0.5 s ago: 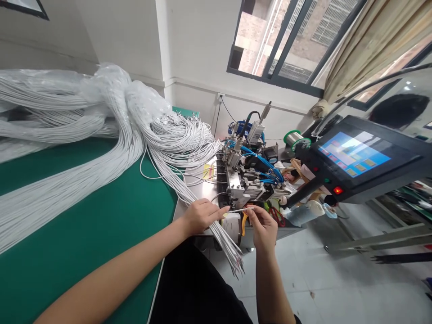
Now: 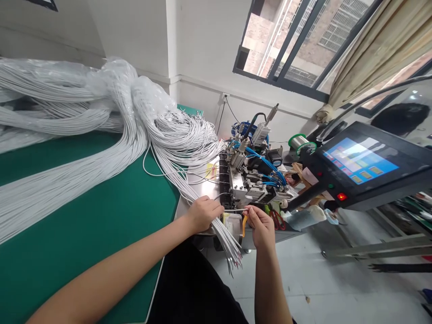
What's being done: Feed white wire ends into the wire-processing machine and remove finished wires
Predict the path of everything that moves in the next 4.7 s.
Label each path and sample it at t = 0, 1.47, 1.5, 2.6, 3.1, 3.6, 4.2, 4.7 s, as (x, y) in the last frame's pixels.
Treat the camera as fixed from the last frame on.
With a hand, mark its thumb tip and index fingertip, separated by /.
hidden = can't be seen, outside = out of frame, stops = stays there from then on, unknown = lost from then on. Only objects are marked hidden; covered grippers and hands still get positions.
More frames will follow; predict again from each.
white wire: hidden hidden hidden (230, 232) (237, 215) (234, 209) (232, 206) (231, 206)
right hand: (250, 209)/(245, 208) (241, 207)/(241, 214) (242, 208)/(242, 214) (238, 237)/(236, 237) (250, 216)/(250, 214) (246, 208)/(242, 206) (239, 207)/(239, 208) (238, 204)/(241, 212)

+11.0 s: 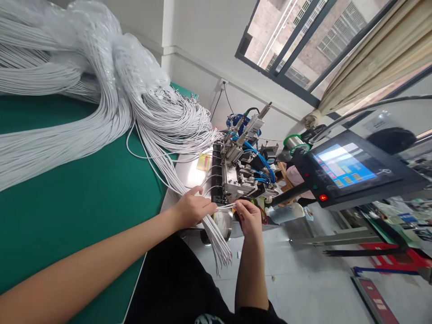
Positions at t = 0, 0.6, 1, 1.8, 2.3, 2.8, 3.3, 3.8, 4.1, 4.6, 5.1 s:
white wire: (226, 207) (227, 201) (223, 200) (224, 203) (221, 199) (219, 199) hidden hidden hidden hidden hidden
white wire: hidden hidden hidden hidden hidden hidden hidden (227, 213) (227, 202) (226, 201) (223, 200)
left hand: (216, 208)/(214, 208) (211, 206)/(215, 206) (207, 201)/(213, 203) (207, 200)/(216, 201) (207, 199)/(212, 200) (201, 201)/(211, 200) (207, 200)/(215, 197) (209, 200)/(218, 201) (211, 203)/(217, 203) (210, 202)/(216, 202) (208, 201)/(216, 199)
right hand: (238, 204)/(236, 204) (236, 198)/(233, 200) (235, 197)/(230, 196) (231, 204)/(232, 204) (229, 198)/(232, 206) (236, 205)/(236, 213) (237, 230)/(238, 239) (238, 217)/(237, 223) (239, 200)/(238, 204) (238, 197)/(237, 202) (232, 200)/(231, 205)

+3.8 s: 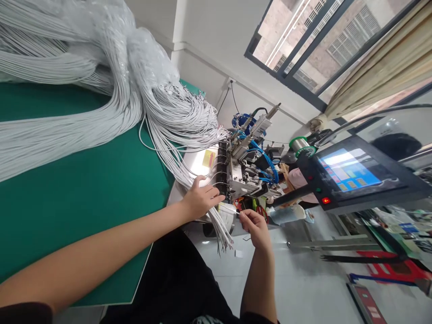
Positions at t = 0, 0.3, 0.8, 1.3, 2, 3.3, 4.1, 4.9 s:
white wire: (231, 210) (232, 199) (231, 198) (228, 197) (226, 196) hidden hidden hidden
white wire: hidden hidden hidden hidden hidden (235, 212) (236, 198) (225, 197)
left hand: (215, 196)/(223, 197) (217, 198)/(222, 199) (215, 198)/(221, 198) (213, 196)/(221, 195) (209, 196)/(217, 194) (217, 203)/(228, 204) (218, 203)/(229, 201) (209, 197)/(218, 195)
right hand: (241, 214)/(240, 220) (243, 198)/(242, 202) (243, 195)/(240, 199) (236, 197)/(235, 203) (233, 197)/(235, 204) (245, 218)/(244, 221) (244, 194)/(241, 199) (233, 197)/(234, 203)

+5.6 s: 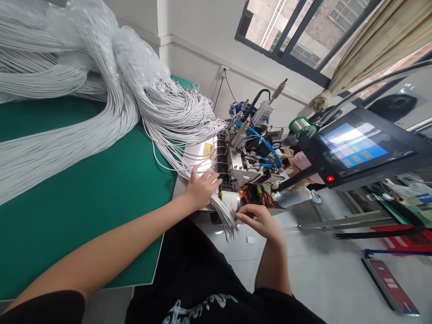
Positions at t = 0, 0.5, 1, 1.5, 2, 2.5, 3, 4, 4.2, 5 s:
white wire: hidden (234, 207) (238, 195) (238, 192) (231, 186) (228, 184) (228, 185) hidden hidden hidden
left hand: (210, 189)/(222, 181) (214, 189)/(227, 189) (225, 197)/(226, 193) (220, 192)/(228, 193) (216, 186)/(223, 185) (211, 187)/(220, 183) (212, 188)/(219, 184) (218, 191)/(232, 192) (218, 191)/(230, 190) (215, 191)/(228, 188)
right hand: (238, 215)/(240, 220) (244, 214)/(244, 218) (251, 192)/(250, 194) (251, 192)/(247, 193) (239, 188)/(238, 191) (236, 184)/(238, 191) (240, 189)/(240, 195) (250, 199)/(248, 203) (249, 192)/(247, 195) (246, 184)/(244, 190)

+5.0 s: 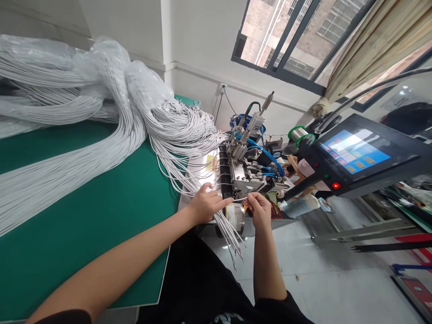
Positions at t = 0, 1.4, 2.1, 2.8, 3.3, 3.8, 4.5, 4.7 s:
white wire: hidden hidden (242, 209) (235, 200) (233, 197) (232, 197) hidden hidden
left hand: (219, 203)/(231, 199) (217, 200)/(227, 195) (228, 210)/(232, 207) (221, 200)/(223, 201) (218, 198)/(226, 196) (214, 201)/(224, 196) (221, 201)/(229, 203) (220, 202)/(231, 202)
right hand: (249, 195)/(247, 200) (250, 213)/(251, 220) (254, 209)/(252, 212) (247, 198)/(243, 197) (241, 196)/(242, 200) (239, 196)/(242, 203) (243, 218)/(240, 213) (244, 218)/(240, 211)

